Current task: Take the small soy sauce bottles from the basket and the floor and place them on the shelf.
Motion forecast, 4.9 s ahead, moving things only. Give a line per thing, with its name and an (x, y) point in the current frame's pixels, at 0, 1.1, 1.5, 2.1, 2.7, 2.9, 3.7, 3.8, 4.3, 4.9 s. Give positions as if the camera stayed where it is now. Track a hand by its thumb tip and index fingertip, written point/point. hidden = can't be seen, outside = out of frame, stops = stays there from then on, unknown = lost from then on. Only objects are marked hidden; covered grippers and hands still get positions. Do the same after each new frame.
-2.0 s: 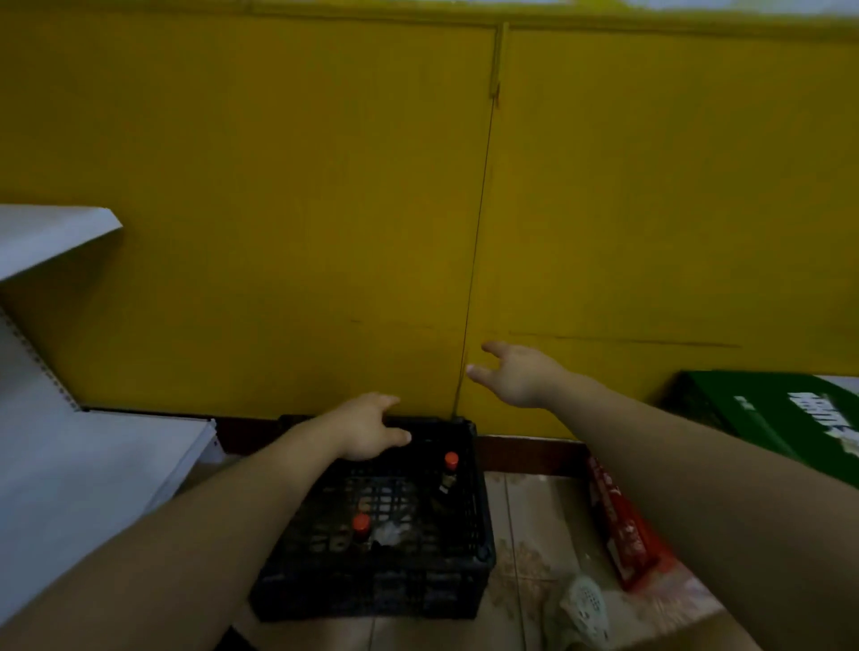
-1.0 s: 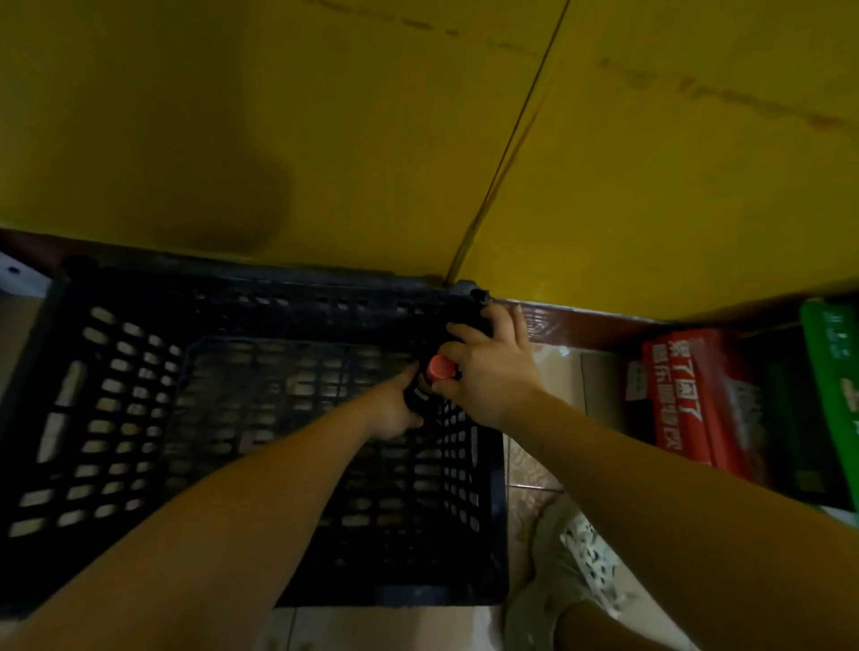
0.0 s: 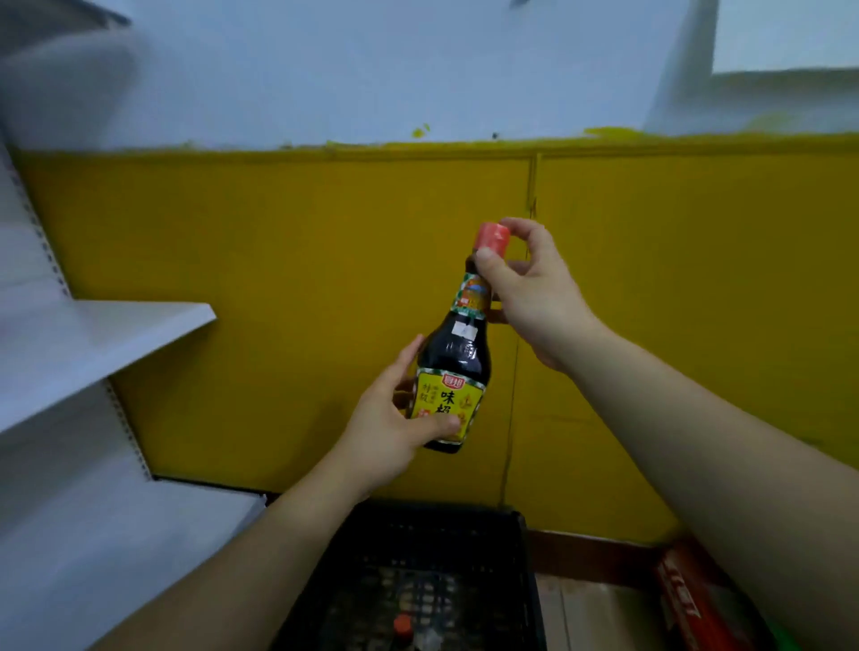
small soy sauce bottle with yellow label: (459, 352) outside hidden hidden hidden hidden outside outside outside outside
left hand: (460, 421)/(424, 333) outside unknown
right hand: (472, 255)/(491, 223) outside unknown

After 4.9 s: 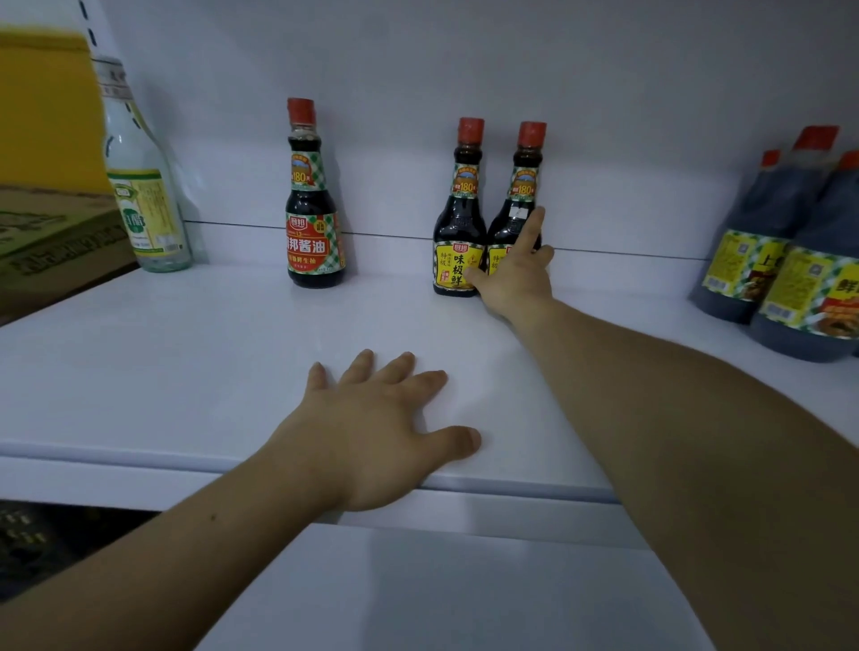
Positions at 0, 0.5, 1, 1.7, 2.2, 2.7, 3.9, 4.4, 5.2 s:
left hand: (471, 425)/(447, 361) (468, 422)/(444, 363) (749, 609)/(660, 404) unknown
right hand: (466, 270)/(542, 207) (474, 272)/(545, 209) outside unknown

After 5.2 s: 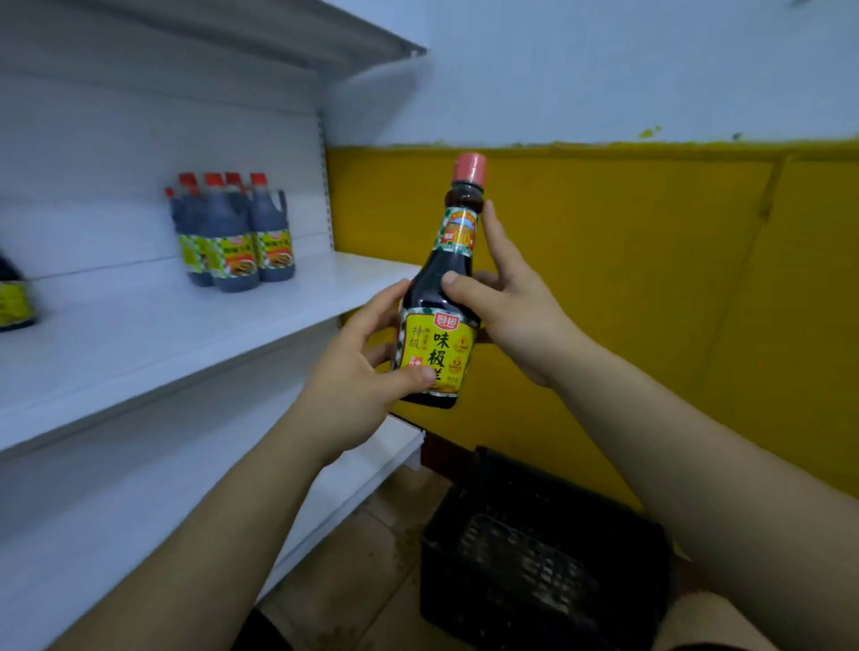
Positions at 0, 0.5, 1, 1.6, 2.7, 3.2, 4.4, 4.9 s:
small soy sauce bottle with yellow label: (444, 295) (224, 286) (18, 268) (47, 273) (34, 257) stops
left hand: (437, 371)/(417, 280) (247, 373)/(170, 261) (57, 358)/outside (16, 383)/outside (8, 379)/outside (18, 386)/outside unknown
right hand: (443, 279)/(487, 197) (203, 290)/(254, 162) outside/(33, 166) (48, 301)/(59, 224) (36, 275)/(46, 229) (26, 294)/(62, 253) unknown

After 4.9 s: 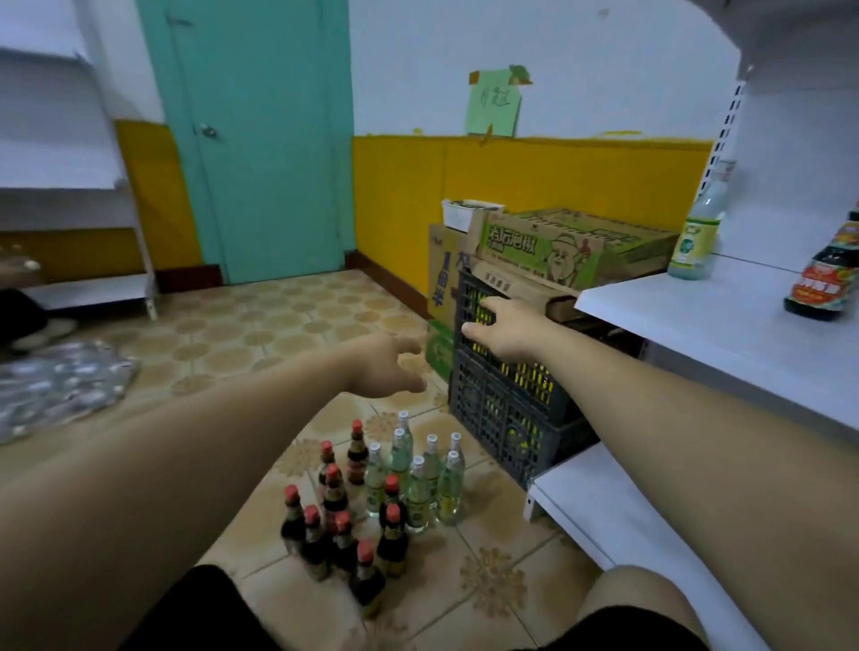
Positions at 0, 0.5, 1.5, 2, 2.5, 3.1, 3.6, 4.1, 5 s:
small soy sauce bottle with yellow label: (366, 583) (366, 583) (354, 547) (343, 425) (345, 259) (497, 123) outside outside outside
left hand: (427, 380)/(422, 342) (320, 468)/(311, 437) (350, 581)/(343, 552) (349, 490)/(333, 419) (364, 334)/(340, 269) (479, 250)/(448, 150) (834, 342)/(819, 212) outside outside
right hand: (460, 321)/(481, 293) (352, 403)/(371, 378) (356, 551)/(359, 544) (360, 367)/(359, 371) (346, 237)/(374, 177) (468, 124)/(522, 13) outside outside outside

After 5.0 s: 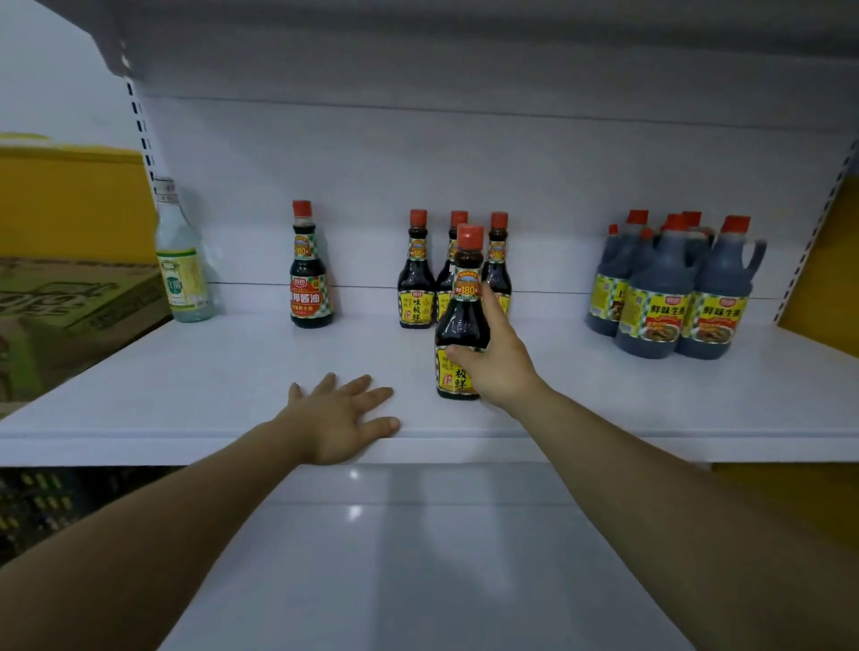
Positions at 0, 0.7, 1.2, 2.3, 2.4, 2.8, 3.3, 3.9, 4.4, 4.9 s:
small soy sauce bottle with yellow label: (463, 328) (422, 299) (414, 289) stops
left hand: (396, 417)/(392, 382) (396, 417)/(392, 383) (395, 417)/(393, 383) (394, 413)/(389, 381) (389, 411)/(380, 378) (278, 458)/(274, 386) outside unknown
right hand: (446, 348)/(480, 280) (410, 318)/(441, 269) (403, 308)/(430, 262) (403, 311)/(446, 272) (406, 322)/(444, 283) (307, 363)/(337, 307) outside outside outside outside

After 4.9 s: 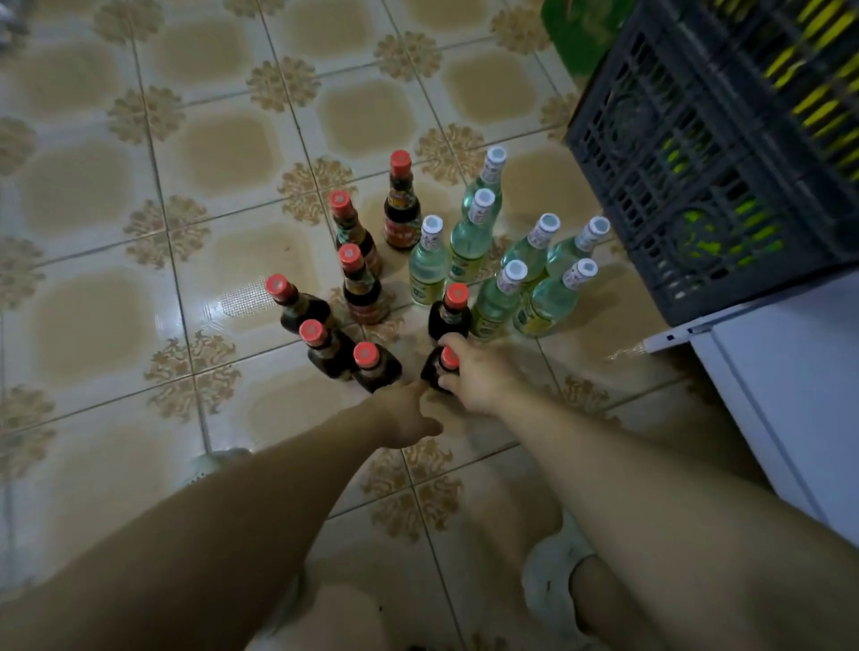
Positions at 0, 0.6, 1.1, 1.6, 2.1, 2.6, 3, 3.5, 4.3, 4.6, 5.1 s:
small soy sauce bottle with yellow label: (440, 368) (478, 403) hidden hidden hidden hidden hidden hidden hidden hidden hidden
left hand: (444, 421)/(423, 373) (454, 480)/(452, 317) unknown
right hand: (442, 371)/(443, 339) (499, 330)/(507, 254) unknown

